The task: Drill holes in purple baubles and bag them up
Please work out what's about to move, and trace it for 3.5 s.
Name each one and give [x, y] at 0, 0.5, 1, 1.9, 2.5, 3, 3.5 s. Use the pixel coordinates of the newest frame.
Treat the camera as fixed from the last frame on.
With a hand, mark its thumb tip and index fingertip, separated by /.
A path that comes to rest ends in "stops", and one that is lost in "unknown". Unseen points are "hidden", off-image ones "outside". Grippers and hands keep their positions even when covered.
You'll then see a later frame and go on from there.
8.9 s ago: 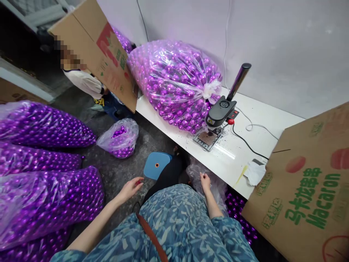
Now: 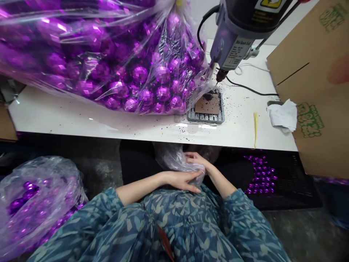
empty clear plastic bag: [180, 162] [221, 180] [232, 178] [216, 186] [200, 177] [193, 173] [192, 159]
left hand: [200, 194]/[207, 178] [188, 165]/[191, 162] [183, 170]/[188, 172] [187, 179]/[187, 173] [177, 171]/[173, 153] unknown

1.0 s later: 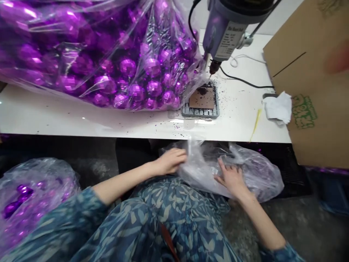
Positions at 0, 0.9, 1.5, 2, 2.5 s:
empty clear plastic bag: [229, 171] [213, 180] [197, 172] [190, 168] [188, 155]
left hand: [179, 166]/[185, 167] [185, 174]/[184, 169] [174, 167]/[170, 150] unknown
right hand: [215, 173]/[219, 159] [254, 208]/[251, 210] [211, 157]/[213, 156] [255, 160]/[264, 148] [249, 155]/[251, 146]

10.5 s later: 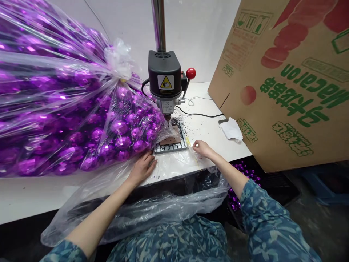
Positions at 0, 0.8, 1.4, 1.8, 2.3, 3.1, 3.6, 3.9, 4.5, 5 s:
empty clear plastic bag: [147, 193] [158, 188] [159, 185] [161, 184] [164, 184] [162, 193] [152, 189] stops
large tied bag of purple baubles: [74, 98] [74, 98] [74, 98] [74, 98] [74, 98] [74, 98] [4, 89] [36, 92] [48, 99] [34, 94]
yellow tie strip: [189, 144] [258, 109] [225, 124] [219, 122] [218, 121] [221, 124] stops
left hand: [156, 161]/[155, 161] [155, 163]/[155, 161] [155, 163]/[155, 161] [155, 163]/[155, 161] [156, 162]/[155, 161] [133, 235]/[145, 226] [150, 148]/[157, 139] [145, 143]/[152, 137] [117, 141]/[125, 132] [122, 146]/[128, 142]
right hand: [194, 148]/[193, 148] [257, 111]/[257, 112] [238, 120]/[234, 121] [230, 117]/[228, 118] [230, 116]/[228, 116] [202, 208]/[198, 207] [159, 137]/[160, 129] [151, 148]/[149, 140] [125, 145]/[121, 139] [146, 145]/[143, 136]

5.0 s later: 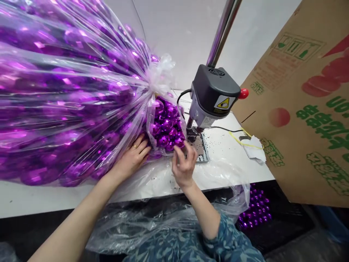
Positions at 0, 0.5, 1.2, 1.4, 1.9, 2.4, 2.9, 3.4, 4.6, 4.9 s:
large tied bag of purple baubles: [82, 95] [81, 102] [102, 112] [104, 110] [99, 105] [97, 100] [116, 123] stops
purple bauble: hidden hidden [235, 172] [232, 166] [238, 172] [230, 161] [222, 151] stops
left hand: [147, 153]/[152, 149] [169, 157]/[175, 150] [170, 155]/[174, 152] [181, 157]/[186, 151] [177, 150]/[183, 140] [179, 154]/[183, 151] [183, 164]/[188, 162] [182, 174]/[188, 170] [180, 166]/[183, 163] [188, 153]/[190, 151]

